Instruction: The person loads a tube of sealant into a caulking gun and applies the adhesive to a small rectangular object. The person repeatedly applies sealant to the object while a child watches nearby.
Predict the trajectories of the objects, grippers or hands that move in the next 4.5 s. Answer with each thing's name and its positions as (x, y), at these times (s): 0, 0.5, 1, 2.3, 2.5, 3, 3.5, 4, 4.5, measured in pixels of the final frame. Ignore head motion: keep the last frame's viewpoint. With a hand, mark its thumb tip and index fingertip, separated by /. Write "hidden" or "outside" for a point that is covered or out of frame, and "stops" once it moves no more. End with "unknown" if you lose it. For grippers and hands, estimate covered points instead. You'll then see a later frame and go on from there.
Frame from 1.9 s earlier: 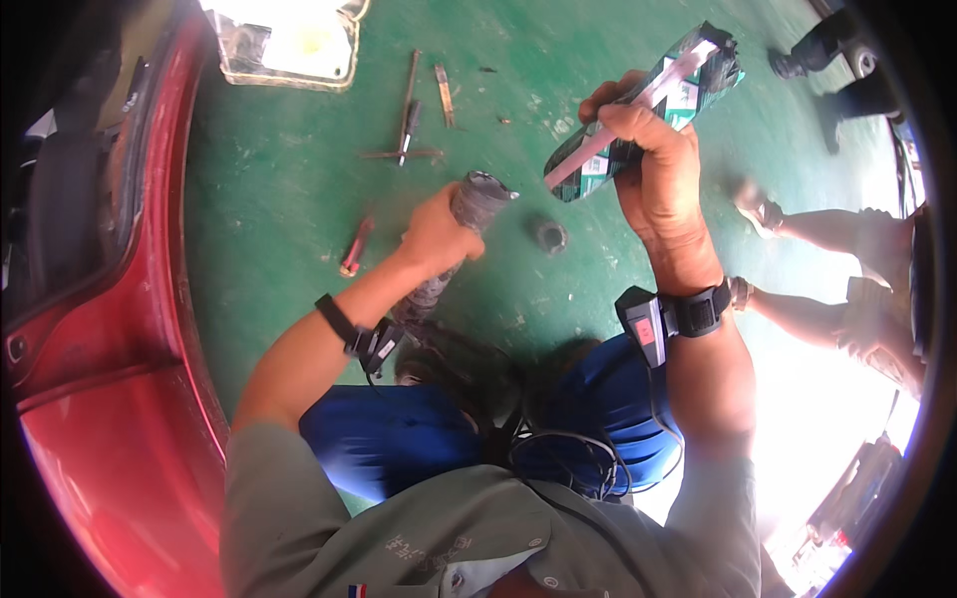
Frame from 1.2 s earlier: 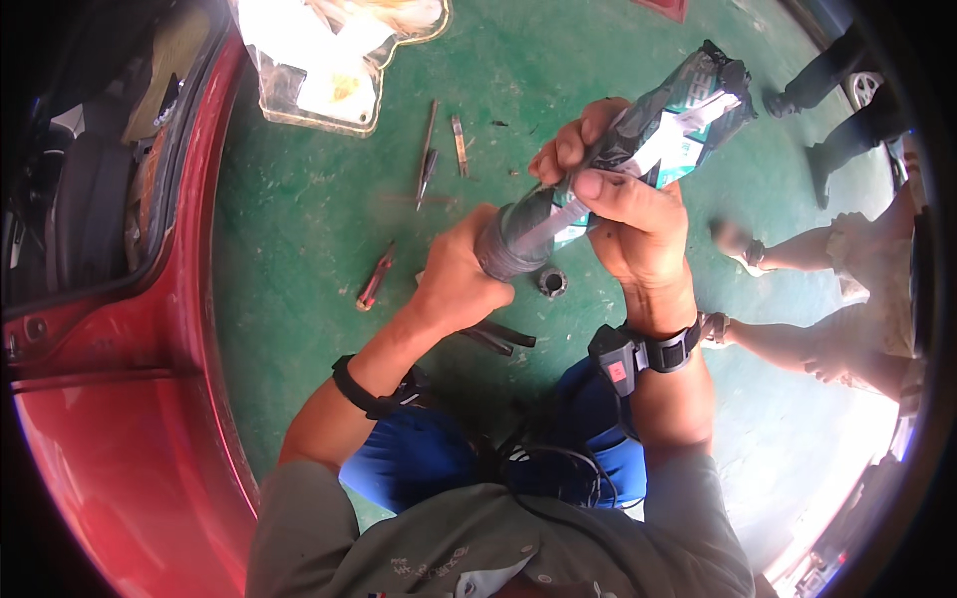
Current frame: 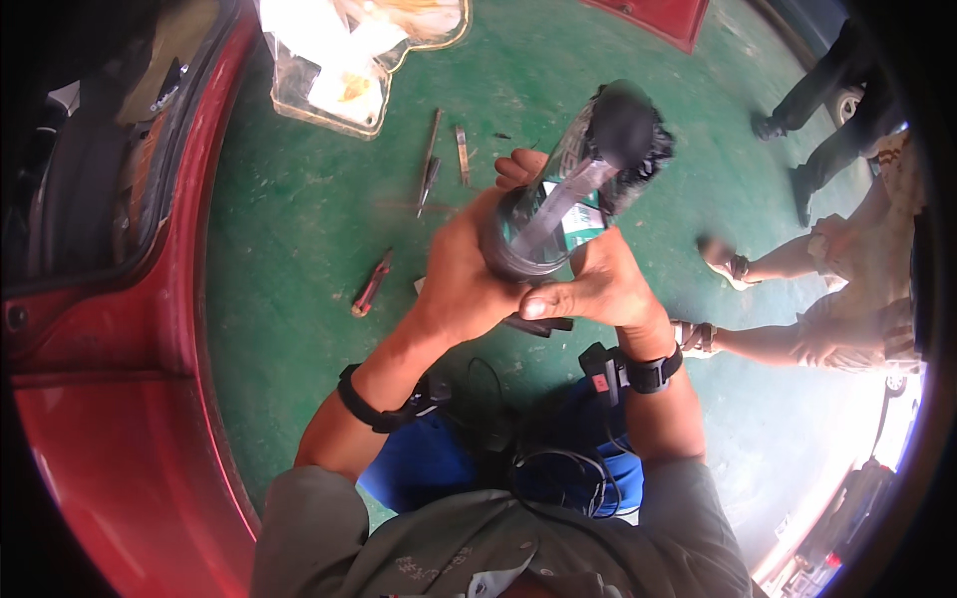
worn metal caulking gun: (516, 262) (500, 241) (536, 196) (552, 214) (547, 215) (552, 224) (548, 221) (558, 217) (550, 223)
green foil sealant tube: (580, 179) (536, 140) (546, 68) (578, 115) (574, 115) (578, 135) (573, 125) (577, 140) (598, 136)
left hand: (557, 266)/(532, 192) (523, 262)/(512, 183) (580, 211)/(530, 129) (548, 133)/(543, 122) (546, 136)/(538, 121) (544, 155)/(540, 146) (536, 139)/(533, 126) (520, 153)/(520, 113) (484, 223)/(492, 168)
right hand: (511, 311)/(521, 164) (462, 289)/(475, 201) (501, 213)/(503, 171) (526, 239)/(531, 185) (520, 242)/(525, 188) (523, 243)/(531, 186) (518, 243)/(525, 183) (527, 235)/(538, 173) (529, 239)/(527, 191)

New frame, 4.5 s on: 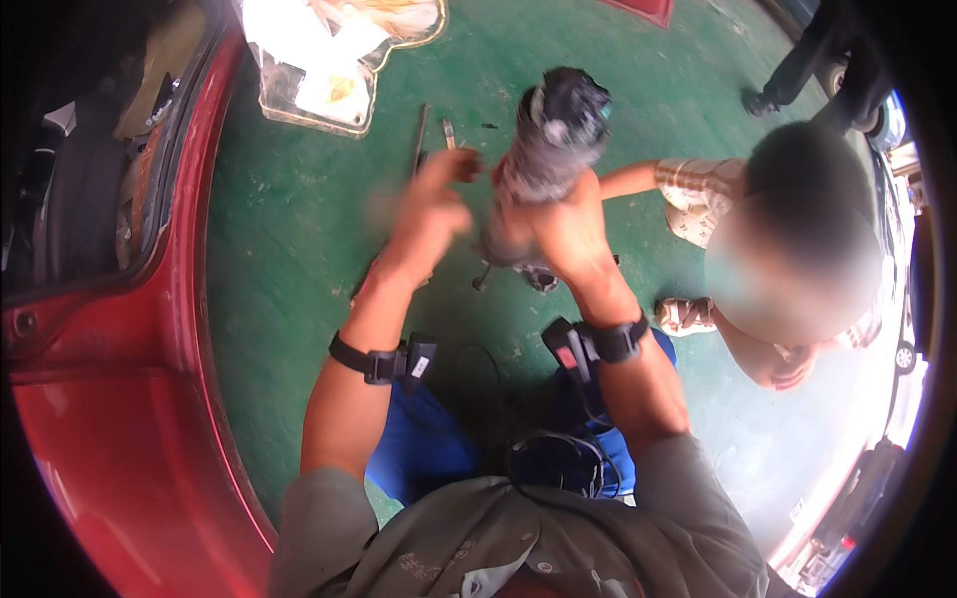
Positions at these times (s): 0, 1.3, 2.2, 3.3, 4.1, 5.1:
worn metal caulking gun: (526, 202) (454, 228) (477, 230) (461, 252) (485, 256) (480, 227)
green foil sealant tube: (568, 112) (473, 134) (486, 147) (491, 178) (519, 189) (467, 134)
black screw-on end cap: (544, 280) (542, 280) (727, 227) (631, 220) (606, 206) (546, 234)
pale blue plastic nozzle: hidden (740, 124) (740, 124) (640, 172) (599, 161) (536, 199)
left hand: (466, 208)/(473, 155) (475, 261)/(469, 195) (493, 268)/(493, 220) (474, 268)/(470, 243) (492, 285)/(503, 259) (520, 226)/(505, 199)
right hand: (506, 218)/(502, 172) (546, 289)/(540, 264) (774, 216)/(736, 183) (674, 156)/(615, 153) (617, 152)/(588, 161) (532, 194)/(522, 207)

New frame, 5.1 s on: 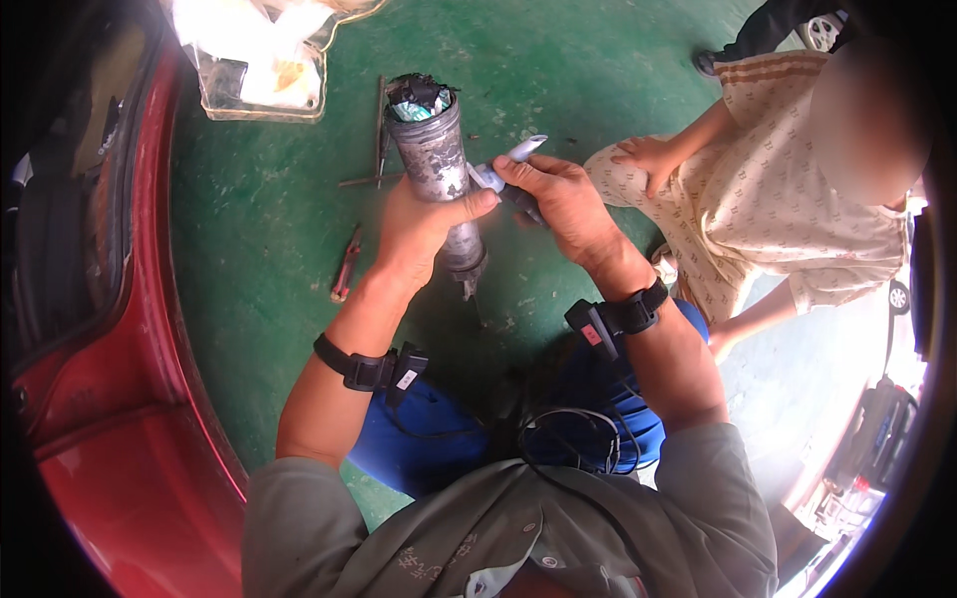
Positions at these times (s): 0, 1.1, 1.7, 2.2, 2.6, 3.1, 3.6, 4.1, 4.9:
worn metal caulking gun: (449, 202) (429, 194) (444, 196) (441, 200) (459, 221) (502, 244) (504, 251) (507, 246) (509, 237)
green foil sealant tube: (420, 102) (399, 89) (448, 100) (432, 105) (467, 130) (546, 170) hidden hidden hidden
black screw-on end cap: (522, 199) (534, 156) (504, 179) (539, 146) (560, 129) (559, 135) (548, 155) (543, 161) (542, 153)
pale blue plastic nozzle: (507, 163) (493, 166) (494, 185) (538, 143) (561, 125) (593, 83) (583, 101) (573, 106) (569, 104)
left hand: (493, 195)/(473, 166) (474, 191)/(459, 172) (491, 199)/(462, 163) (478, 221)/(463, 187) (495, 245)/(479, 210) (528, 278)/(516, 242) (526, 283)/(518, 247) (526, 282)/(521, 249) (526, 272)/(522, 238)
right hand: (502, 157)/(492, 173) (553, 122)/(530, 130) (526, 140)/(491, 159) (584, 109)/(527, 120) (603, 90)/(548, 92) (578, 121)/(543, 77) (560, 155)/(526, 94) (555, 174)/(513, 108) (541, 184)/(513, 111)

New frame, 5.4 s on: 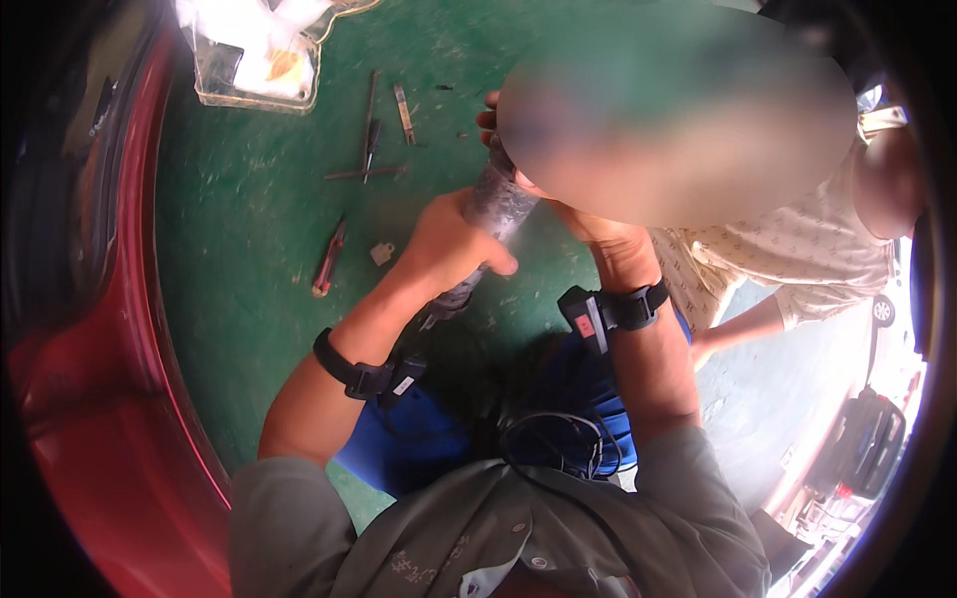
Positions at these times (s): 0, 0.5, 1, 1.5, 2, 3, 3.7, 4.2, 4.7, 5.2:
worn metal caulking gun: (487, 227) (502, 244) (489, 224) (502, 235) (510, 240) (519, 256) (502, 208) (513, 230) (506, 230) (497, 218)
black screw-on end cap: (540, 157) (543, 161) (527, 149) (536, 148) (552, 147) (555, 168) (547, 135) (544, 156) (540, 160) (533, 150)
left hand: (510, 263)/(506, 228) (516, 285)/(522, 253) (511, 258)/(506, 228) (524, 269)/(523, 240) (536, 275)/(538, 246) (527, 291)/(541, 260) (527, 241)/(516, 198) (532, 277)/(525, 244) (524, 276)/(519, 240) (520, 260)/(514, 225)
right hand: (511, 172)/(512, 92) (561, 218)/(499, 119) (508, 175)/(503, 108) (555, 175)/(505, 103) (582, 193)/(506, 107) (594, 234)/(497, 140) (509, 162)/(530, 106) (545, 191)/(511, 118) (522, 187)/(516, 121) (519, 160)/(515, 116)

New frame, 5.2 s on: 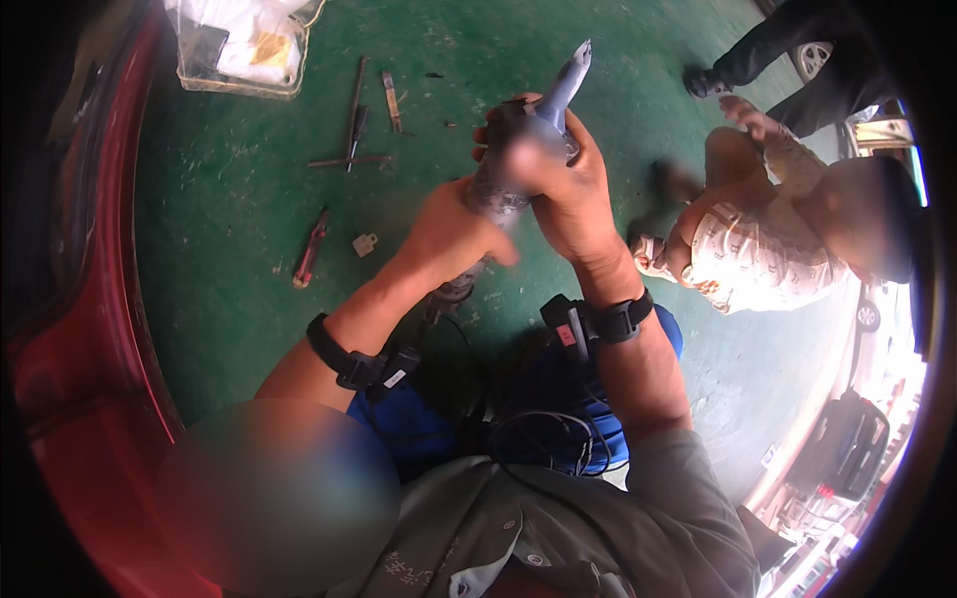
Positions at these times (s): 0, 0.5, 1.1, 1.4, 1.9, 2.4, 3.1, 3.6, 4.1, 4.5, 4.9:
worn metal caulking gun: (487, 209) (497, 211) (471, 207) (476, 204) (477, 206) (494, 210) (493, 202) (495, 209) (399, 166) (277, 187) (254, 164)
black screw-on end cap: (529, 138) (545, 141) (509, 117) (514, 127) (524, 132) (538, 144) (530, 134) (545, 135) (381, 55) (142, 113) (97, 157)
pale blue plastic nozzle: (564, 88) (585, 97) (530, 66) (543, 88) (549, 91) (576, 105) (560, 89) (578, 88) (291, 45) (112, 96) (64, 159)
left hand: (510, 253)/(504, 217) (508, 257)/(503, 224) (494, 236)/(490, 208) (493, 247)/(492, 219) (494, 249)/(494, 220) (508, 254)/(508, 216) (515, 237)/(508, 210) (514, 239)/(505, 216) (425, 169)/(422, 134) (186, 135)/(222, 116) (153, 125)/(166, 129)
right hand: (517, 146)/(510, 102) (539, 157)/(504, 91) (474, 141)/(493, 104) (475, 145)/(502, 107) (494, 158)/(503, 109) (525, 174)/(497, 101) (529, 152)/(492, 94) (524, 128)/(519, 100) (508, 134)/(512, 88) (536, 175)/(517, 120) (484, 283)/(462, 251)

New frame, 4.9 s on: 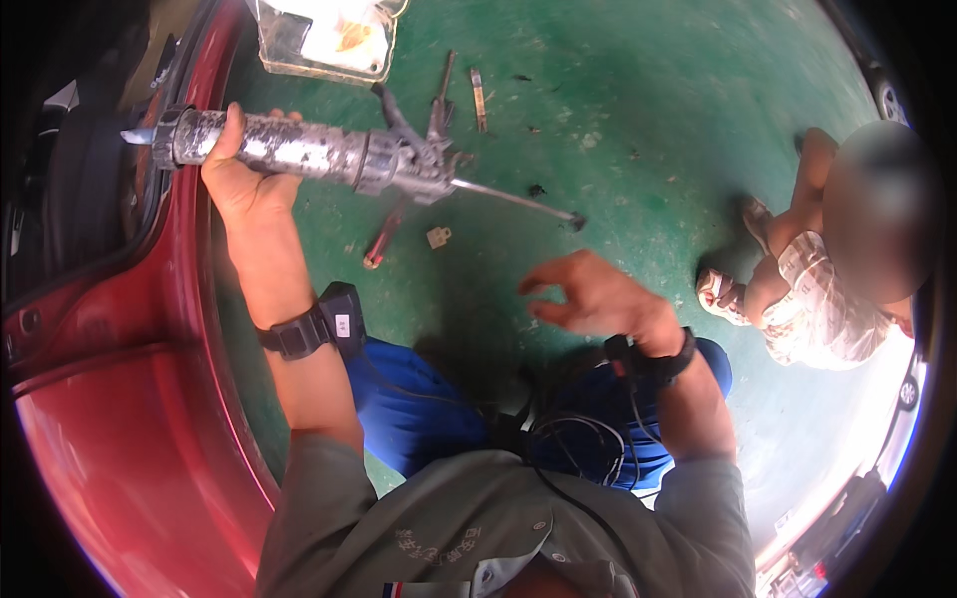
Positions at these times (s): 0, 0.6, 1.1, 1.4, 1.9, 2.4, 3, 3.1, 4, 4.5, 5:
worn metal caulking gun: (332, 154) (449, 172) (456, 146) (457, 149) (467, 147) (459, 148) (436, 168) (439, 167) (450, 159) (443, 153) (450, 157)
black screw-on end cap: (173, 136) (293, 137) (329, 146) (350, 137) (371, 112) (355, 116) (248, 164) (242, 166) (332, 138) (331, 131) (344, 120)
pale blue plastic nozzle: (139, 136) (259, 133) (282, 151) (291, 140) (320, 105) (300, 109) (207, 167) (200, 170) (273, 133) (274, 129) (289, 110)
left hand: (231, 112)/(245, 114) (340, 127)/(381, 124) (401, 152)/(412, 110) (422, 180)/(411, 110) (430, 163)/(420, 101) (417, 169)/(410, 104) (344, 200)/(351, 124) (343, 202)/(348, 123) (401, 198)/(395, 115) (397, 197)/(389, 114) (416, 188)/(407, 113)
right hand: (541, 299)/(525, 263) (551, 237)/(541, 187) (629, 209)/(549, 195) (619, 232)/(575, 232) (607, 218)/(569, 233) (610, 218)/(566, 239) (549, 229)/(523, 260) (557, 237)/(541, 269) (601, 230)/(566, 248) (602, 229)/(579, 257) (579, 236)/(536, 252)

